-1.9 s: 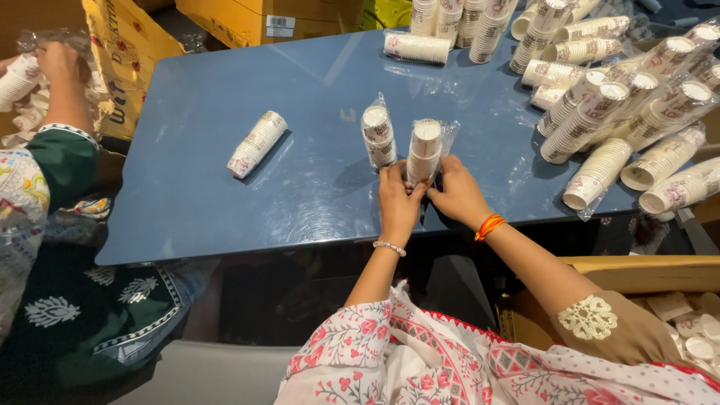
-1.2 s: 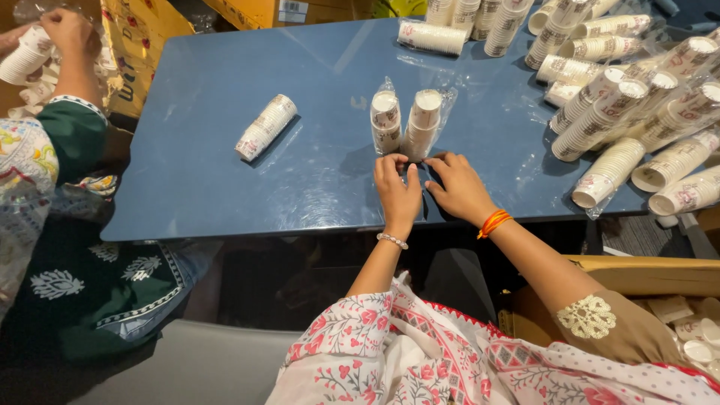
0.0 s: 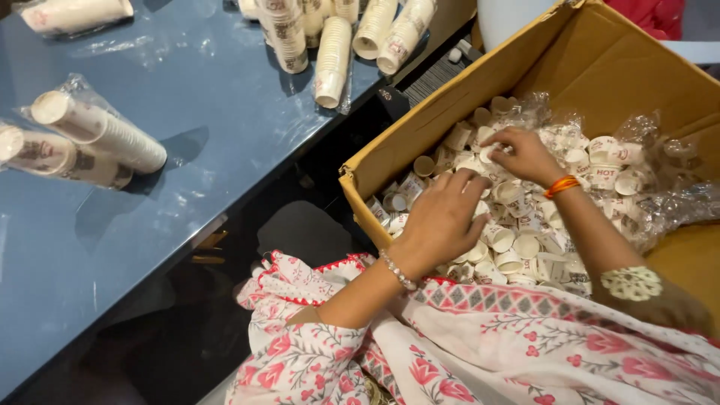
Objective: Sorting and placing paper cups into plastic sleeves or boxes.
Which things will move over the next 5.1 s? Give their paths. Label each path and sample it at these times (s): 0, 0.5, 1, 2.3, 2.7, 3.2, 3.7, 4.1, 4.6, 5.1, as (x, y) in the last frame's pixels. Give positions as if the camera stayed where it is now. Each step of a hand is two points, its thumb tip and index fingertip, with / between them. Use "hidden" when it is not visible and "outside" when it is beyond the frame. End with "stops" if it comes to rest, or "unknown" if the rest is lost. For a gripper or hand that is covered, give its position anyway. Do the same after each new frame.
tall stack of paper cups: hidden hidden (429, 153) (435, 185) (425, 173) (420, 171) (421, 170) (417, 169) (431, 177) (438, 186)
left hand: (490, 216)/(490, 188) (420, 174)/(419, 150) (432, 162)/(420, 129) (450, 189)/(450, 167) (441, 176)/(439, 151) (443, 181)/(431, 142) (448, 176)/(439, 151) (443, 175)/(432, 149) (452, 191)/(444, 143) (457, 202)/(447, 143)
right hand: (489, 154)/(484, 146) (439, 195)/(451, 179) (445, 196)/(438, 146) (479, 165)/(447, 153) (396, 197)/(385, 186) (453, 173)/(435, 149) (434, 165)/(415, 156) (422, 176)/(430, 158) (456, 186)/(452, 184) (501, 157)/(471, 159)

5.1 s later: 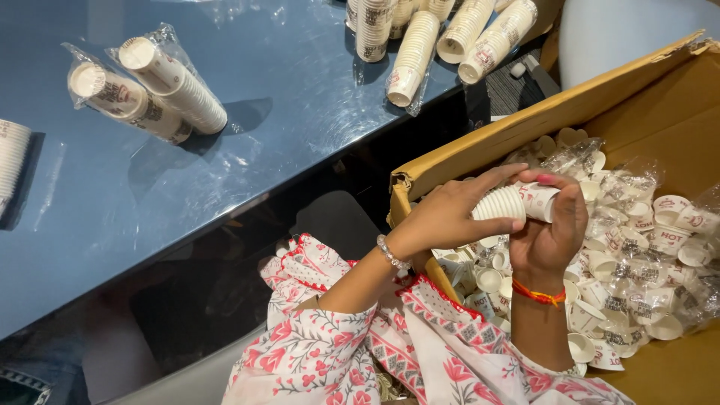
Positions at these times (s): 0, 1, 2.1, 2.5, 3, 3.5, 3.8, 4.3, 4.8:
tall stack of paper cups: (501, 206) (496, 189) (502, 200) (500, 198) (497, 205) (508, 204) (508, 214) (501, 209) (501, 197)
left hand: (518, 228)/(522, 164) (518, 209)/(515, 166) (510, 227)/(520, 171) (511, 223)/(508, 180) (507, 232)/(526, 174) (509, 228)/(522, 179) (506, 241)/(526, 184) (516, 228)/(510, 191) (515, 217)/(508, 176)
right hand: (580, 193)/(543, 187) (467, 204)/(460, 191) (515, 250)/(517, 217) (599, 226)/(575, 186) (537, 224)/(526, 211) (707, 216)/(657, 211) (625, 203)/(589, 203) (616, 214)/(578, 179) (552, 182)/(524, 179)

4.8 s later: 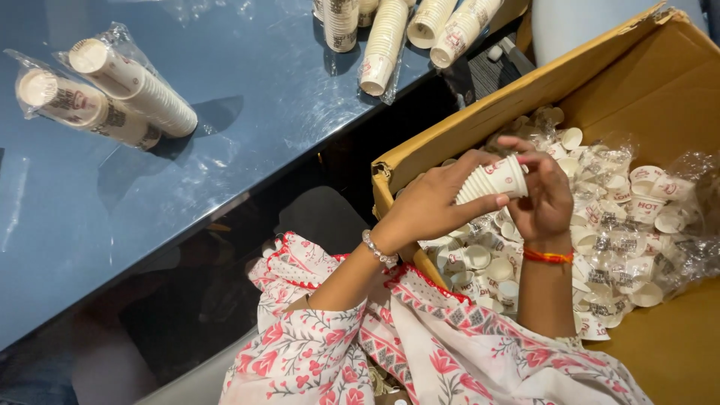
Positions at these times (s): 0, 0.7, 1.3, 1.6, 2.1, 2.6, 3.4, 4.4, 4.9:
tall stack of paper cups: (491, 182) (488, 173) (502, 177) (493, 180) (416, 169) (251, 112) (243, 110) (177, 131) (224, 98)
few nested paper cups: hidden hidden hidden hidden hidden hidden hidden (262, 200) (305, 74)
left hand: (506, 201)/(497, 160) (499, 190)/(481, 157) (506, 205)/(507, 137) (506, 202)/(506, 151) (354, 168)/(396, 110) (260, 116)/(222, 106) (276, 123)/(241, 112) (260, 206)/(204, 157) (256, 87)/(222, 71)
right hand: (542, 164)/(514, 163) (474, 176)/(473, 163) (528, 188)/(512, 184) (589, 166)/(603, 146) (471, 165)/(492, 123) (286, 140)/(273, 117) (439, 224)/(442, 221) (276, 216)/(260, 176) (305, 69)/(315, 52)

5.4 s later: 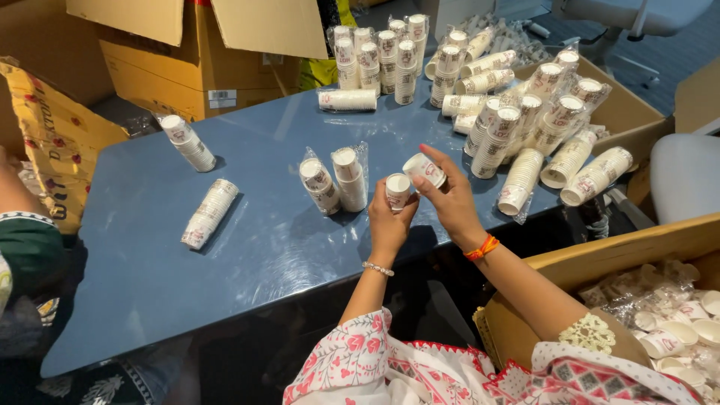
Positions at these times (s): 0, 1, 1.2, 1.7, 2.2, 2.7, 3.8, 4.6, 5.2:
tall stack of paper cups: (397, 192) (380, 187) (383, 188) (395, 187) (395, 187) (395, 187) (403, 204) (389, 312) (390, 262)
clear plastic sleeve: hidden (630, 299) (630, 299) outside (427, 178) (415, 215) (404, 200) (390, 306) (391, 261)
left hand: (420, 195)/(400, 182) (407, 209)/(376, 189) (407, 212)/(374, 188) (391, 223)/(359, 202) (399, 242)/(397, 225) (356, 226)/(354, 212) (380, 217)/(377, 221) (386, 230)/(384, 239) (380, 228)/(376, 225)
right hand: (415, 178)/(422, 146) (704, 302)/(698, 295) (695, 315)/(714, 306) outside (438, 155)/(436, 149) (382, 217)/(368, 210) (412, 214)/(410, 206) (402, 237)/(401, 229) (377, 252)/(384, 220)

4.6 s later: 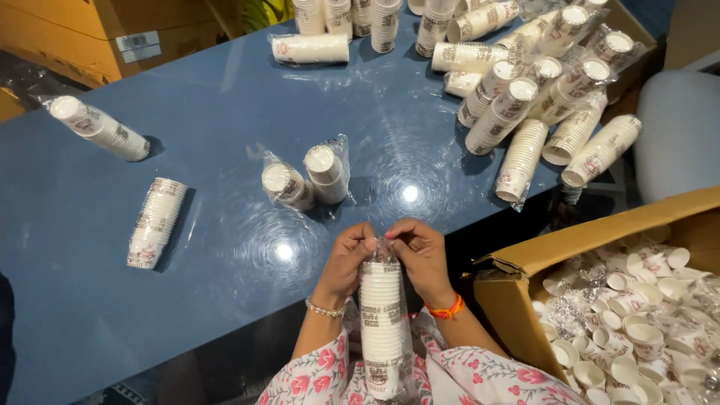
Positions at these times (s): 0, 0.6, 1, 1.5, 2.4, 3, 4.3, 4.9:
sleeved stack of paper cups: (287, 186) (287, 186) (287, 186) (287, 186) (283, 75) (272, 44) stops
sleeved stack of paper cups: (326, 174) (326, 174) (326, 174) (326, 174) (329, 81) (309, 58) stops
tall stack of paper cups: (382, 326) (379, 270) (390, 284) (334, 239) (309, 102) (292, 80) stops
clear plastic sleeve: (382, 315) (379, 266) (389, 281) (335, 238) (310, 102) (292, 80) stops
left hand: (373, 240)/(372, 248) (365, 232)/(360, 229) (368, 243)/(370, 219) (360, 233)/(323, 215) (341, 129)/(276, 101) (340, 177)/(284, 152) (607, 341)/(633, 293) (668, 349)/(701, 280)
right hand: (391, 239)/(390, 232) (367, 274)/(373, 239) (378, 243)/(379, 219) (354, 214)/(373, 167) (335, 126)/(346, 96) (425, 149)/(421, 120) (663, 344)/(645, 322) (644, 310)/(655, 274)

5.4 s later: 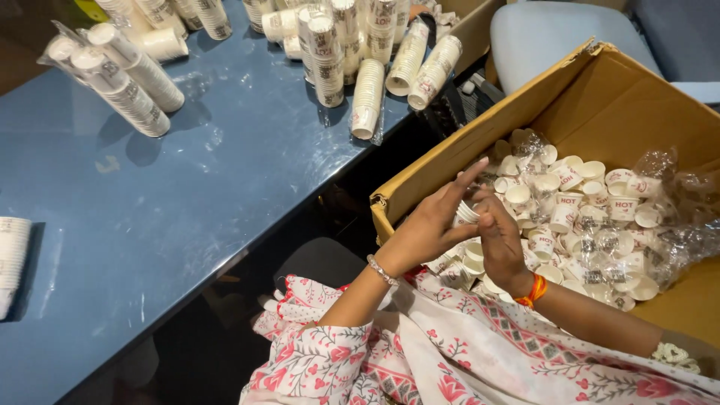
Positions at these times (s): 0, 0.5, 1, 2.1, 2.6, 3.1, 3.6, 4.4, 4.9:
white printed paper cup: hidden hidden hidden hidden hidden (507, 224) (523, 193) (489, 203) (476, 199)
left hand: (488, 228)/(481, 165) (482, 218)/(462, 186) (480, 227)/(460, 194) (477, 218)/(456, 185) (479, 218)/(458, 187) (483, 228)/(466, 177) (482, 226)/(472, 185) (481, 235)/(478, 177) (486, 235)/(470, 165)
right hand: (497, 212)/(481, 213) (475, 206)/(488, 190) (473, 213)/(480, 187) (449, 234)/(462, 226) (456, 234)/(464, 230) (497, 236)/(484, 209) (503, 188)/(526, 160) (516, 209)/(501, 194) (503, 203)/(478, 174)

